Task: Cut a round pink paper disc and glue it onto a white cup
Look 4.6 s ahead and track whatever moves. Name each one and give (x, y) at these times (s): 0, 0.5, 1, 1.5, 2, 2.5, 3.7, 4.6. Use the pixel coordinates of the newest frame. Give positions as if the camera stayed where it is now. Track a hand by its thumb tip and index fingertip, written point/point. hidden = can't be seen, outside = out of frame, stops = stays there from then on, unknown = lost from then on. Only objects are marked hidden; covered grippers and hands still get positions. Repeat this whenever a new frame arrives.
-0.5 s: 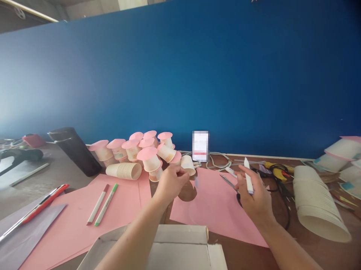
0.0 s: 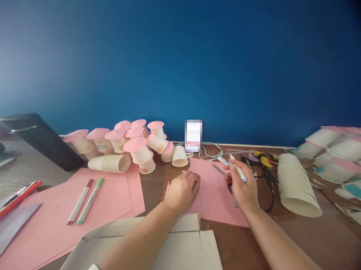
white marker with blue end: (239, 170) (244, 199) (231, 192) (232, 178) (227, 185) (235, 181) (232, 185) (226, 185)
light blue marker cap: (189, 172) (189, 172) (189, 172) (189, 172) (195, 182) (201, 194) (203, 183) (202, 185)
left hand: (196, 180)/(198, 181) (194, 178)/(196, 179) (195, 177)/(198, 178) (203, 184)/(203, 179) (200, 188)/(201, 188) (197, 193)/(204, 188) (201, 185)/(204, 183) (203, 186)/(205, 185)
right hand: (234, 163)/(230, 159) (245, 200)/(243, 198) (230, 199)/(223, 193) (223, 182)/(222, 175) (218, 183)/(214, 168) (229, 177)/(223, 174) (226, 180)/(225, 187) (217, 181)/(214, 184)

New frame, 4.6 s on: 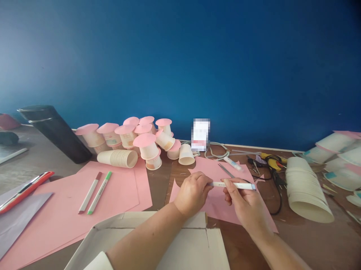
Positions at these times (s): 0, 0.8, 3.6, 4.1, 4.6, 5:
white marker with blue end: (234, 185) (247, 173) hidden hidden (262, 170) (262, 170)
black-handled scissors: (232, 176) (232, 176) hidden hidden (281, 173) (232, 177)
pink paper sheet with round cutouts: (219, 195) (219, 195) (260, 195) (241, 166) (229, 149) (192, 139)
left hand: (210, 185)/(212, 184) (189, 175)/(187, 177) (223, 186)/(216, 185) unknown
right hand: (226, 181)/(222, 183) (244, 180)/(246, 169) unknown

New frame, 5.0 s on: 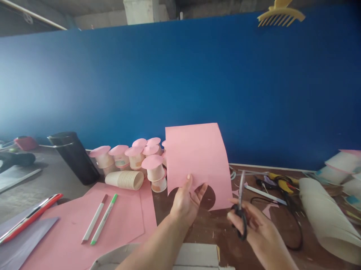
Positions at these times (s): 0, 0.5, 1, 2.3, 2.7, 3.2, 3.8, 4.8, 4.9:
black-handled scissors: (240, 206) (253, 208) (282, 194) (284, 193) (240, 206) (236, 205) (249, 199) (257, 199) (257, 200)
pink paper sheet with round cutouts: (197, 161) (197, 166) (228, 195) (203, 174) (194, 173) (193, 172) (209, 178) stops
left hand: (192, 174)/(193, 174) (191, 175)/(193, 175) (210, 192)/(212, 192) (199, 179)/(201, 176) (194, 177)/(195, 174) (194, 177)/(193, 172) (202, 188)/(202, 179) (204, 185)/(206, 180) (203, 186)/(205, 180)
right hand: (232, 214)/(230, 202) (235, 211)/(238, 201) (267, 192)/(266, 182) (276, 192)/(267, 189) (235, 203)/(234, 216) (235, 205)/(228, 213) (249, 198)/(238, 201) (257, 198)/(243, 198) (257, 198)/(242, 198)

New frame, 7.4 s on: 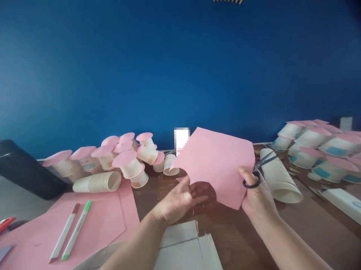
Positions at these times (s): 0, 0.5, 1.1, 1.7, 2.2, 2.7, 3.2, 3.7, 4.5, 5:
black-handled scissors: (257, 168) (224, 177) (202, 193) stops
pink paper sheet with round cutouts: (217, 162) (194, 173) (180, 160) stops
left hand: (192, 192)/(199, 186) (195, 181)/(197, 180) (176, 169)/(177, 162) (178, 169)/(179, 164) (179, 170)/(180, 163) (180, 171)/(180, 162) (181, 171)/(184, 166) (181, 170)/(183, 164) (182, 170)/(184, 167) (182, 171)/(181, 162)
right hand: (238, 166)/(239, 160) (212, 181)/(212, 175) (196, 205)/(189, 197) (195, 205)/(191, 193) (195, 203)/(191, 192) (195, 202)/(191, 194) (195, 203)/(191, 192) stops

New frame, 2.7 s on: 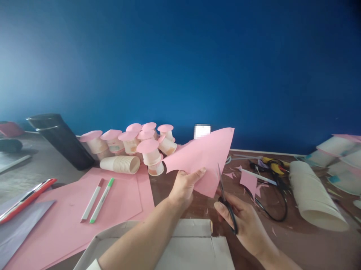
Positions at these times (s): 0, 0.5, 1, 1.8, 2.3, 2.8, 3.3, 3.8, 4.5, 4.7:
left hand: (205, 168)/(202, 159) (205, 167)/(206, 163) (205, 167)/(205, 162) (206, 167)/(206, 164) (206, 168)/(203, 159) (206, 170)/(205, 162) (208, 172)/(208, 168) stops
right hand: (215, 202)/(209, 193) (215, 203)/(209, 191) (215, 203)/(209, 190) (214, 204)/(209, 192) (214, 205)/(209, 193) (215, 204)/(213, 205) (215, 203)/(213, 204) (216, 202)/(211, 198) (215, 202)/(219, 211) (215, 202)/(216, 206)

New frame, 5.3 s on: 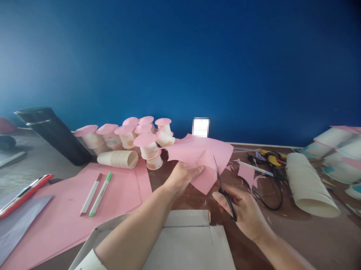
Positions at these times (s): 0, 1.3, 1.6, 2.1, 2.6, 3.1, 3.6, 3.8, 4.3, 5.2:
left hand: (208, 166)/(204, 155) (206, 165)/(205, 160) (206, 166)/(204, 157) (205, 166)/(203, 158) (204, 167)/(204, 157) (203, 167)/(202, 157) (202, 166)/(202, 157) (202, 167)/(201, 158) (200, 167)/(200, 159) (198, 167)/(198, 157)
right hand: (214, 192)/(219, 204) (212, 196)/(219, 204) (212, 195)/(220, 205) (212, 196)/(217, 204) (212, 197)/(221, 207) (212, 197)/(216, 204) (211, 197)/(209, 195) (211, 197)/(207, 191) (210, 198)/(205, 188) (210, 199)/(206, 189)

